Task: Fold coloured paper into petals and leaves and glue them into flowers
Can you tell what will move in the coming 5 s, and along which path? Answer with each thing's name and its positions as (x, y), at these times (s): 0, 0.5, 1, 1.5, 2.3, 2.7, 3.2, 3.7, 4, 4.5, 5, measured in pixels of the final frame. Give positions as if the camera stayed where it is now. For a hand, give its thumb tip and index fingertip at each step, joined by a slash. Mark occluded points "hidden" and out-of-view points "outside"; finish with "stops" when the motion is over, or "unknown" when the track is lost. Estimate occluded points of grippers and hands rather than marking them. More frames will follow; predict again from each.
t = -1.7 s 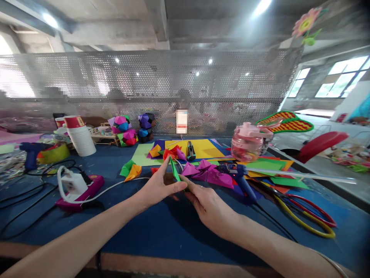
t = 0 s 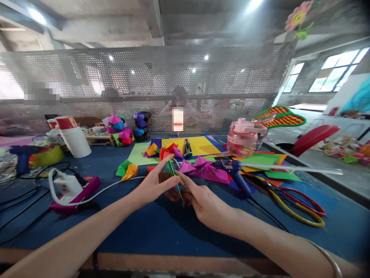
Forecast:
green folded paper sheet: (176, 179) (180, 191) (178, 182) (183, 203) (185, 204) (188, 205) (189, 207) stops
left hand: (181, 178)/(172, 155) (185, 193)/(180, 161) (170, 189)/(176, 161) (173, 205)/(181, 175) (176, 216)/(177, 220) (176, 207)/(185, 199) (179, 201)/(183, 204) (179, 201)/(182, 204) (181, 205)/(182, 202) (184, 218)/(191, 212) (186, 219)/(191, 211)
right hand: (191, 199)/(175, 172) (193, 185)/(175, 171) (194, 180)/(187, 178) (194, 204)/(184, 205) (194, 211)/(195, 214) (190, 200)/(204, 209) (192, 202)/(204, 210) (191, 199)/(200, 205) stops

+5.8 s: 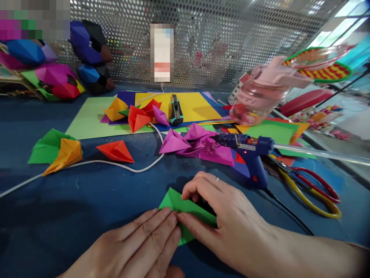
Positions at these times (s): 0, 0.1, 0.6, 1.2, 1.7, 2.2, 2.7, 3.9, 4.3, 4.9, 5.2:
green folded paper sheet: (183, 212) (185, 211) (183, 212) (170, 226) (178, 222) (180, 219) (183, 220) (181, 231) (177, 235) (151, 170) (158, 171)
left hand: (173, 258)/(181, 233) (172, 256)/(182, 233) outside/(181, 236) outside/(145, 268) outside/(177, 269) outside/(186, 260) outside/(186, 257) outside (154, 274)/(152, 257) (158, 192)/(151, 197) (160, 187)/(147, 204)
right hand: (187, 207)/(188, 203) (187, 209)/(187, 203) (183, 213)/(182, 195) (181, 215)/(182, 193) (183, 214)/(182, 194) (198, 214)/(196, 187) (203, 215)/(194, 191) (236, 212)/(210, 199) (195, 231)/(202, 215) (173, 179)/(174, 178) (178, 181)/(179, 175)

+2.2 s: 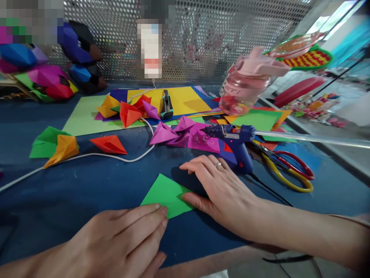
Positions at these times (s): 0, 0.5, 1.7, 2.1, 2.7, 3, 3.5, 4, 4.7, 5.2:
green folded paper sheet: (166, 197) (167, 197) (165, 206) (161, 208) (136, 155) (142, 156) (134, 158) (131, 172) (128, 180) (125, 176)
left hand: (156, 245)/(169, 227) (157, 246)/(170, 226) (115, 270)/(136, 246) (138, 233)/(138, 224) (141, 172)/(139, 180) (142, 167)/(136, 186) (140, 171)/(146, 173) (137, 168)/(144, 170) (138, 176)/(140, 178) (133, 166)/(142, 174)
right hand: (183, 193)/(182, 171) (186, 193)/(179, 174) (214, 189)/(193, 180) (179, 207)/(185, 193) (156, 162)/(157, 162) (160, 163)/(161, 159) (161, 164)/(154, 141) (154, 183)/(150, 161) (153, 187)/(151, 171) (155, 183)/(149, 158)

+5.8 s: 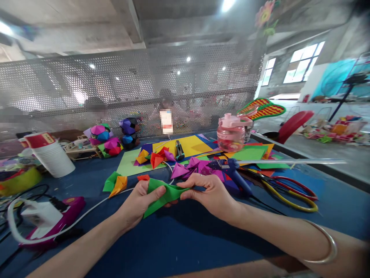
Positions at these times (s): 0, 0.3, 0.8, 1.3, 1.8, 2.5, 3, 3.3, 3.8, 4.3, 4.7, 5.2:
green folded paper sheet: (164, 193) (163, 193) (164, 193) (164, 194) (163, 194) (160, 191) (161, 193) (165, 198) (168, 193) (168, 190) (172, 183) (174, 177)
left hand: (168, 187)/(175, 191) (169, 187)/(174, 190) (172, 186)/(175, 191) (180, 202)/(177, 196) (177, 202)/(173, 204) (170, 197)/(166, 196) (174, 200)/(170, 201) (179, 208)/(175, 209) (178, 205)/(170, 213) (175, 203)/(166, 211) (169, 193)/(156, 202) (163, 186)/(150, 194)
right hand: (180, 196)/(177, 186) (179, 190)/(179, 188) (181, 189)/(182, 190) (181, 189)/(188, 192) (179, 194)/(185, 196) (184, 177)/(185, 186) (184, 182)/(191, 196) (176, 205)/(182, 208) (179, 200)/(185, 205) (179, 197)/(186, 202) (182, 191)/(187, 197) (185, 182)/(189, 188)

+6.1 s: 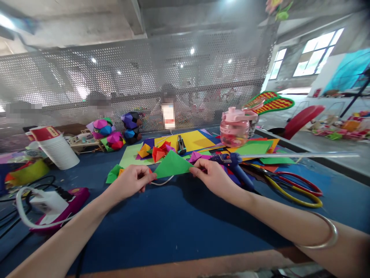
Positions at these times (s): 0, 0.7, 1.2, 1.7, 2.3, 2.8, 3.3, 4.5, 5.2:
green folded paper sheet: (172, 165) (165, 179) (173, 198) (174, 198) (174, 197) (175, 197) (175, 197) (174, 193) (174, 194)
left hand: (159, 178)/(147, 185) (160, 168)/(165, 178) (173, 186)/(174, 184) (174, 192)/(176, 198) (175, 193)/(177, 197) (172, 195)/(173, 201) (174, 192)/(177, 193) (177, 272)/(171, 252) (173, 215)/(180, 236)
right hand: (189, 168)/(194, 175) (187, 173)/(190, 181) (180, 185)/(185, 185) (178, 191)/(182, 192) (178, 192)/(181, 192) (177, 193)/(182, 197) (179, 190)/(182, 194) (187, 181)/(182, 186) (187, 185)/(180, 188)

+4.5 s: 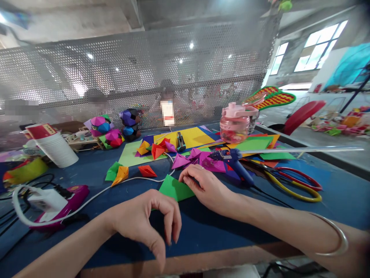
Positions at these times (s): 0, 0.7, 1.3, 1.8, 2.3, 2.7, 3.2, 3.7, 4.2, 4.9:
left hand: (176, 265)/(171, 247) (172, 210)/(179, 231) (181, 199)/(181, 193) (180, 194)/(174, 192) (181, 196)/(176, 195) (179, 207)/(171, 207) (176, 191)/(176, 192) (179, 194)/(174, 192) (180, 197)/(173, 198) (177, 194)/(174, 199)
right hand: (187, 177)/(182, 182) (186, 181)/(180, 184) (176, 193)/(180, 188) (178, 189)/(183, 191) (178, 192)/(181, 192) (175, 202)/(180, 197) (177, 188)/(180, 194) (177, 191)/(180, 193) (178, 194)/(181, 194) (179, 182)/(181, 189)

